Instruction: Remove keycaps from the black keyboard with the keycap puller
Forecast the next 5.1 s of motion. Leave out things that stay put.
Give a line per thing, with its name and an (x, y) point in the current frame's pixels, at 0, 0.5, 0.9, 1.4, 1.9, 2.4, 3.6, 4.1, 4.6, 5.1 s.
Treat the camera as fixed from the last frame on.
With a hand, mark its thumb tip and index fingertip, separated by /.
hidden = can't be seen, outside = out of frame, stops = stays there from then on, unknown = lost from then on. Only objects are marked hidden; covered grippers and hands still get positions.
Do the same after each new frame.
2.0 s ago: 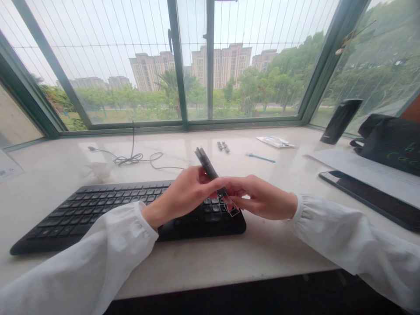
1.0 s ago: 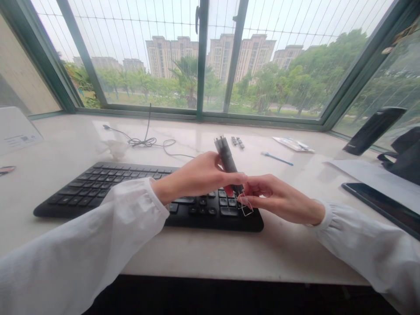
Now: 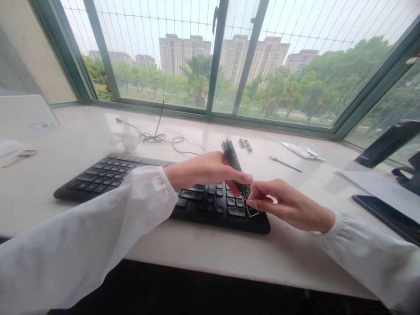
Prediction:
dark gray keycap puller with wire loop: (235, 168) (238, 169) (245, 173) (245, 174) (238, 170) (237, 169) (244, 167) (246, 168) (240, 169) (242, 173)
left hand: (257, 183)/(249, 186) (261, 186)/(253, 189) (266, 192)/(253, 194) (266, 191)/(251, 194) (254, 181)/(242, 189) (253, 180)/(237, 191) (264, 180)/(251, 181) (267, 182)/(250, 187) (262, 203)/(256, 197) (261, 210)/(258, 200)
right hand: (248, 202)/(260, 210) (254, 204)/(252, 207) (255, 211)/(255, 212) (256, 207)/(252, 210) (252, 205)/(251, 207) (251, 207)/(254, 207) (256, 204)/(252, 203) (254, 206)/(255, 206) (254, 203)/(258, 209) (255, 209)/(257, 212)

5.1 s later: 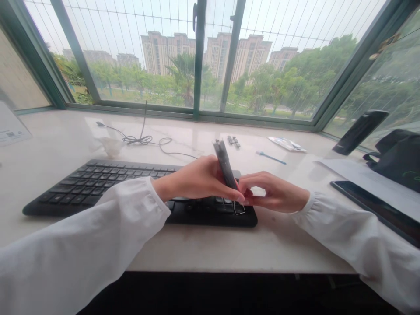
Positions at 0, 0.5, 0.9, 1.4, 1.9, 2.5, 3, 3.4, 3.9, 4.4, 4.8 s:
dark gray keycap puller with wire loop: (226, 170) (233, 168) (241, 170) (241, 169) (240, 166) (242, 173) (247, 172) (249, 172) (247, 173) (243, 176) (241, 175)
left hand: (246, 203)/(243, 195) (250, 198)/(243, 197) (252, 204)/(245, 199) (251, 204)/(248, 203) (253, 197)/(244, 198) (250, 216)/(249, 205) (245, 215)/(251, 203) (247, 215)/(249, 202) (247, 215)/(243, 202) (250, 216)/(255, 205) (247, 218)/(243, 208)
right hand: (242, 204)/(244, 206) (243, 207)/(252, 208) (251, 216)/(250, 216) (245, 212)/(249, 211) (244, 214)/(242, 207) (245, 213)/(243, 208) (243, 212)/(240, 204) (243, 212)/(242, 205) (247, 198)/(245, 190) (238, 209)/(238, 199) (241, 207)/(237, 198)

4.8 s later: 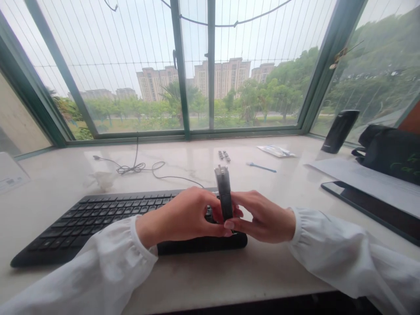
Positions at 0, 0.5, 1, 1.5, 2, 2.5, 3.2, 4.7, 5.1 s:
dark gray keycap puller with wire loop: (225, 194) (223, 197) (224, 196) (223, 196) (226, 196) (234, 196) (235, 195) (241, 197) (240, 196)
left hand: (234, 239)/(231, 228) (232, 239)/(226, 229) (229, 237)/(222, 232) (225, 241)/(219, 230) (231, 239)/(223, 231) unknown
right hand: (226, 228)/(224, 218) (234, 236)/(230, 226) (236, 237)/(230, 229) (235, 236)/(229, 228) (234, 240)/(233, 226) (228, 229)/(225, 218) (223, 230)/(227, 224) (226, 230)/(229, 225) (226, 227)/(228, 223)

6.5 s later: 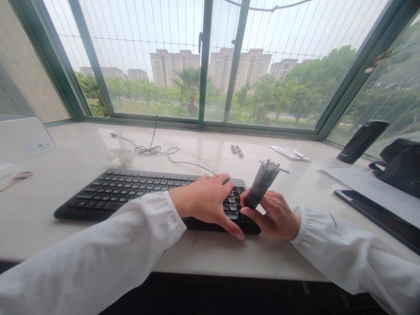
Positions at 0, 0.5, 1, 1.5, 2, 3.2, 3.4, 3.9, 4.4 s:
dark gray keycap puller with wire loop: (261, 186) (258, 182) (251, 176) (263, 188) (259, 183) (261, 185) (262, 187) (260, 183) (264, 190)
right hand: (244, 209)/(245, 208) (243, 205)/(244, 205) (240, 199)/(243, 204) (243, 211)/(245, 208) (242, 206)/(244, 206) (242, 209)/(244, 208) (243, 210)/(245, 208) (243, 206)/(245, 206) (243, 216)/(246, 212)

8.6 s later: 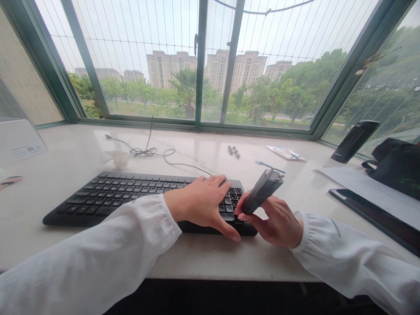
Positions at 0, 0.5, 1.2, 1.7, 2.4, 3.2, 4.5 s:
dark gray keycap puller with wire loop: (261, 192) (261, 165) (262, 165) (264, 164) (284, 155) (287, 190) (280, 182)
black keycap: hidden (245, 195) (239, 193) (237, 191) (238, 189) (246, 176) (248, 179)
left hand: (236, 237)/(235, 187) (236, 238)/(233, 185) (240, 240)/(237, 183) (236, 197)/(232, 183) (237, 193)/(233, 187) (247, 172)/(242, 186) (245, 185)/(241, 180)
right hand: (241, 214)/(242, 210) (245, 181)/(247, 182) (244, 181)/(244, 181) (246, 174)/(241, 177) (261, 162)/(254, 166) (253, 178)/(267, 169) (250, 184)/(260, 170)

